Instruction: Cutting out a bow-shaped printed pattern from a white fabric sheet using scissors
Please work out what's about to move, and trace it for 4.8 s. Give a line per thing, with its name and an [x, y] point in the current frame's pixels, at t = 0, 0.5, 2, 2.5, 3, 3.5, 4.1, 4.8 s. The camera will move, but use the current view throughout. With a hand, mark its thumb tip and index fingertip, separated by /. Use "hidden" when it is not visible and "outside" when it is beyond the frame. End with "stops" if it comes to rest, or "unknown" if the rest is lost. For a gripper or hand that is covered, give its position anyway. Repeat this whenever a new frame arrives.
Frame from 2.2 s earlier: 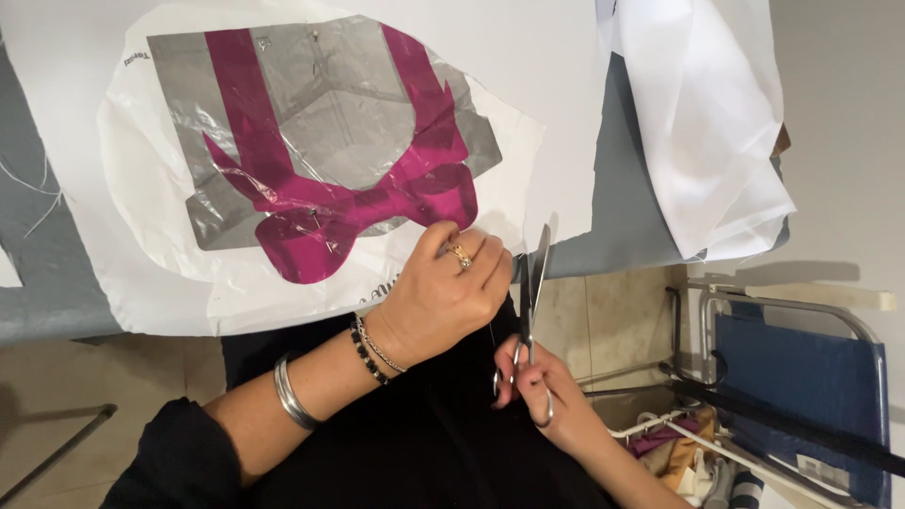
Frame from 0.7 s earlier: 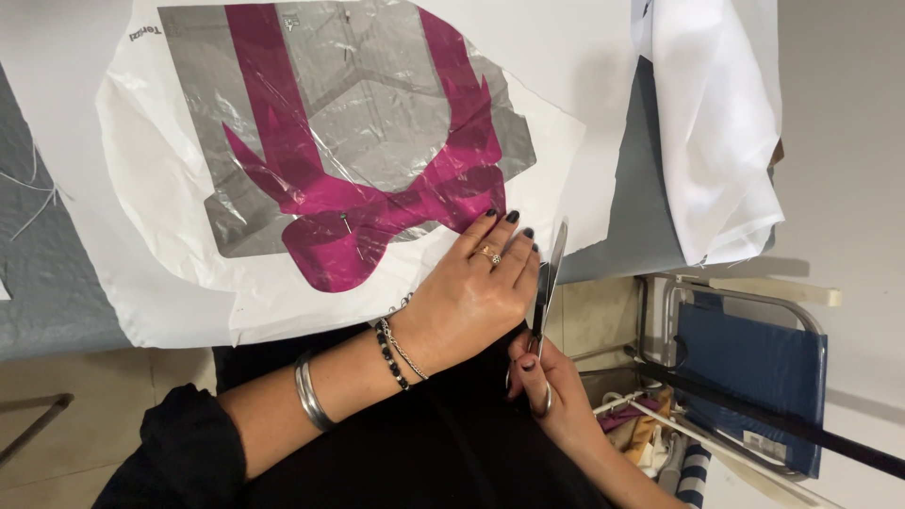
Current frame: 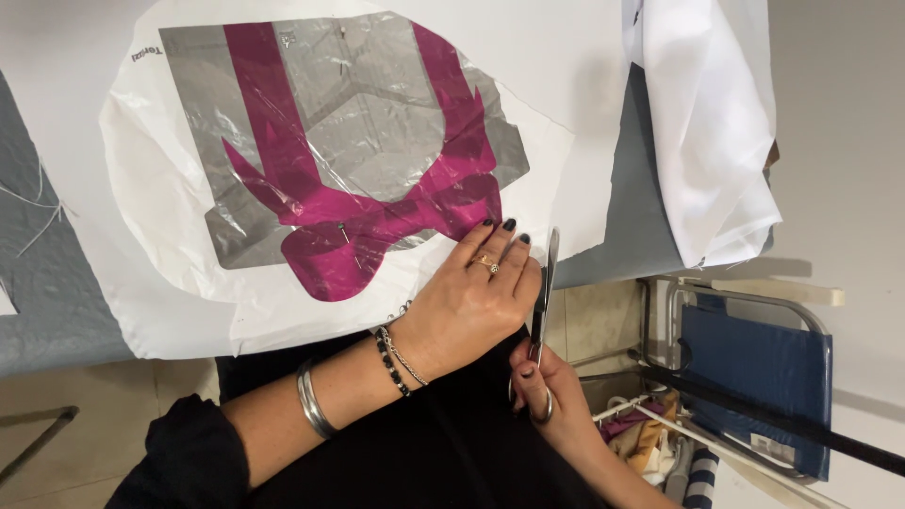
metal scissors: [540, 320] [544, 293] [542, 292] [550, 276] [549, 282] [562, 254] [566, 257] [559, 251]
white fabric sheet: [353, 170] [359, 138] [360, 131] [364, 116] [359, 114] [362, 97] [368, 105] [371, 104]
left hand: [520, 271]/[528, 261] [526, 276]/[532, 262] [530, 273]/[533, 260] [532, 275]/[533, 261] [533, 275]/[533, 261] [538, 279]/[539, 262] [542, 318]/[549, 296] [532, 192]/[561, 142]
right hand: [522, 364]/[516, 378] [535, 334]/[519, 360] [531, 333]/[516, 366] [546, 305]/[525, 355] [540, 311]/[527, 353] [565, 266]/[537, 340] [562, 273]/[538, 334] [550, 270]/[534, 312]

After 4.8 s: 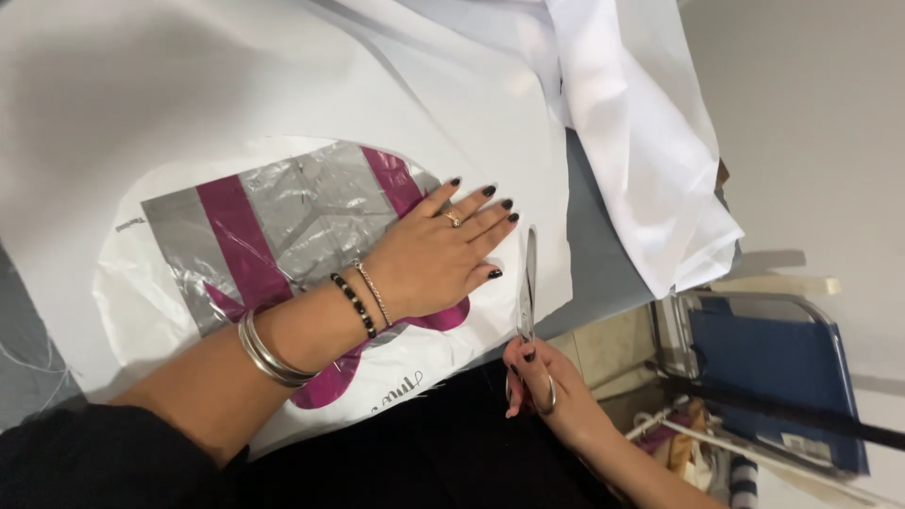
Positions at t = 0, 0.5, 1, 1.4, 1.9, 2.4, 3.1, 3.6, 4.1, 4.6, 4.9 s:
metal scissors: [527, 320] [526, 325] [526, 305] [523, 296] [526, 290] [526, 283] [602, 329] [630, 336] [628, 320] [595, 304] [596, 161]
white fabric sheet: [339, 212] [332, 220] [332, 214] [335, 215] [335, 213] [332, 212] [348, 219] [380, 264] [407, 302] [387, 263] [387, 276]
plastic pattern with magenta bow print: [311, 286] [308, 284] [315, 284] [319, 284] [318, 283] [318, 281] [316, 278] [342, 279] [369, 316] [356, 288] [346, 293]
left hand: [495, 266]/[515, 217] [496, 266]/[517, 219] [496, 259]/[516, 221] [495, 259]/[516, 221] [495, 260]/[515, 221] [494, 260]/[515, 221] [499, 269]/[518, 223] [510, 336]/[511, 272] [485, 452]/[467, 468] [224, 469]/[222, 472] [226, 463]/[241, 450]
right hand: [519, 342]/[516, 379] [518, 347]/[509, 375] [532, 315]/[522, 369] [525, 305]/[524, 368] [537, 296]/[526, 352] [531, 290]/[524, 339] [622, 365]/[603, 394] [640, 397]/[641, 397] [663, 370]/[652, 363] [632, 359]/[623, 338] [597, 215]/[571, 192]

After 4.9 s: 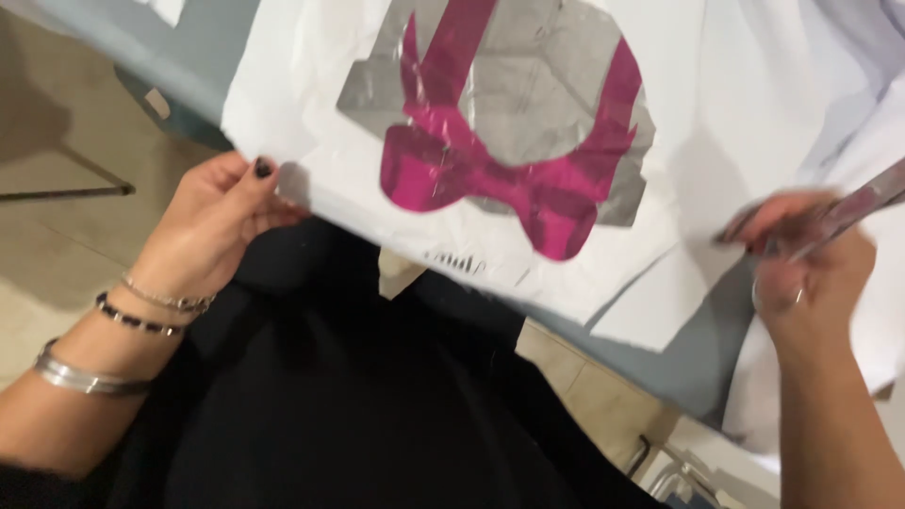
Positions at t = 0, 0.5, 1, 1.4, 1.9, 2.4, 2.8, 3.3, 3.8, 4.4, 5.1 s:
metal scissors: [827, 226] [855, 162] [852, 244] [724, 348] [693, 338] [685, 330] [672, 325] [674, 324] [671, 320] [656, 312] [643, 306]
white fabric sheet: [537, 148] [608, 78] [609, 193] [620, 172] [607, 166] [595, 164] [593, 160] [593, 157] [591, 150] [583, 147] [576, 141]
plastic pattern with magenta bow print: [492, 130] [510, 112] [533, 181] [522, 167] [506, 176] [505, 176] [504, 175] [504, 173] [500, 167] [490, 169] [485, 165]
left hand: [275, 171]/[291, 176] [270, 149]/[289, 168] [473, 312]/[475, 299] [534, 308]/[532, 313] [546, 321]/[549, 324] [568, 326]/[569, 317] [573, 328]/[568, 321] [569, 324]/[564, 321] [565, 325]/[564, 323] [559, 329]/[565, 324] [557, 332]/[562, 329]
right hand: [778, 274]/[754, 244] [811, 200]/[762, 177] [869, 276]/[807, 235] [771, 431]/[763, 403] [752, 395]/[746, 380] [733, 408]/[732, 366] [718, 403]/[726, 353] [722, 392]/[730, 345] [720, 392]/[733, 346] [687, 390]/[710, 343] [682, 388]/[704, 341]

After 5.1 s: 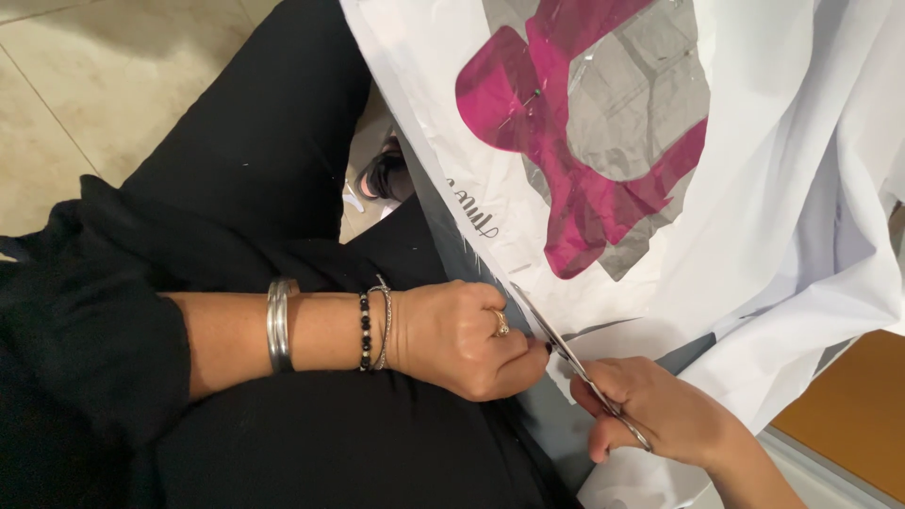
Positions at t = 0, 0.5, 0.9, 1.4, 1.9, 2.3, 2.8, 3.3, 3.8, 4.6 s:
metal scissors: [573, 362] [568, 356] [565, 352] [557, 345] [552, 337] [542, 330] [534, 309] [534, 305] [530, 308] [524, 296]
white fabric sheet: [665, 177] [661, 165] [658, 163] [661, 151] [665, 149] [665, 138] [666, 120] [668, 109] [658, 87] [652, 78]
plastic pattern with magenta bow print: [568, 144] [568, 138] [567, 136] [565, 134] [565, 133] [564, 126] [562, 115] [562, 113] [557, 103] [556, 103]
thin white fabric strip: hidden [551, 369] [547, 365] [529, 336] [520, 324] [514, 318] [504, 310] [498, 306] [456, 230] [456, 240]
left hand: [527, 347]/[526, 347] [525, 345]/[513, 351] [523, 345]/[502, 357] [524, 349]/[506, 361] [523, 356]/[507, 367] [518, 360]/[500, 372] [510, 364]/[484, 378] [503, 375]/[473, 370] [461, 220]/[444, 234] [462, 222]/[442, 237]
right hand: [574, 451]/[611, 416] [564, 440]/[601, 409] [563, 442]/[601, 404] [554, 422]/[585, 404] [557, 423]/[587, 397] [537, 404]/[569, 397] [540, 394]/[570, 391] [534, 386]/[567, 380] [538, 387]/[560, 375] [517, 373]/[555, 366]

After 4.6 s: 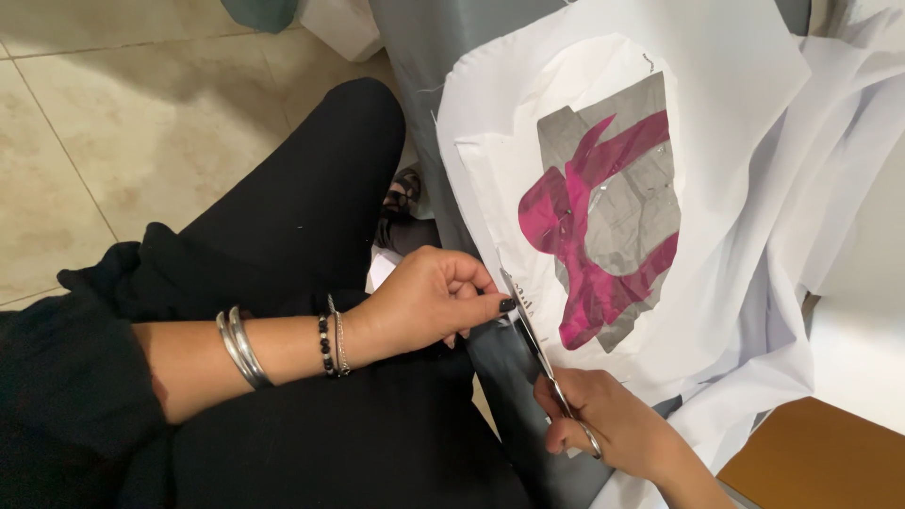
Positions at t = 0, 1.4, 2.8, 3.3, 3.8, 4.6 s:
metal scissors: [543, 362] [534, 345] [521, 317] [516, 303] [506, 272] [499, 247]
thin white fabric strip: [502, 317] [483, 276] [460, 232] [464, 232] [466, 232] [448, 190]
left hand: [508, 303]/[489, 313] [495, 260]/[472, 281] [474, 204]/[446, 232] [469, 206]/[446, 230] [472, 208]/[446, 232] [452, 165]/[429, 196]
right hand: [539, 428]/[567, 423] [521, 412]/[560, 404] [502, 380]/[541, 379] [504, 369]/[538, 365] [504, 345]/[531, 338] [510, 314]/[521, 315]

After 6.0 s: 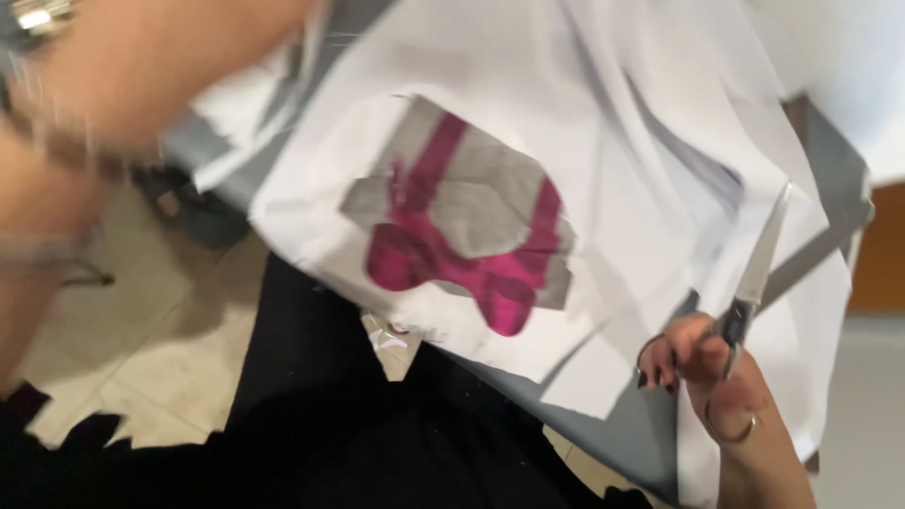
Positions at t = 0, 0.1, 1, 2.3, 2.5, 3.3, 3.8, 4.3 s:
metal scissors: [738, 314] [753, 338] [663, 386] [628, 405] [695, 370] [732, 203] [703, 212] [704, 204]
white fabric sheet: [552, 198] [552, 198] [561, 231] [548, 220] [556, 217] [548, 205] [578, 185] [575, 165]
plastic pattern with magenta bow print: [445, 233] [445, 233] [439, 208] [435, 209] [436, 211] [432, 220] [457, 228] [465, 222]
thin white fabric strip: [308, 64] outside stops
left hand: [373, 4]/[333, 48] [457, 49]/[420, 74] [547, 367]/[575, 336] [529, 354]/[561, 332] [572, 407]/[580, 334] [578, 334]/[585, 251] [536, 214]/[528, 136] [536, 210]/[524, 131]
right hand: [746, 383]/[685, 363] [767, 409]/[694, 370] [706, 440]/[679, 465] [626, 409]/[636, 399] [714, 447]/[696, 425] [703, 237]/[732, 241] [680, 242]/[694, 240] [673, 230]/[691, 223]

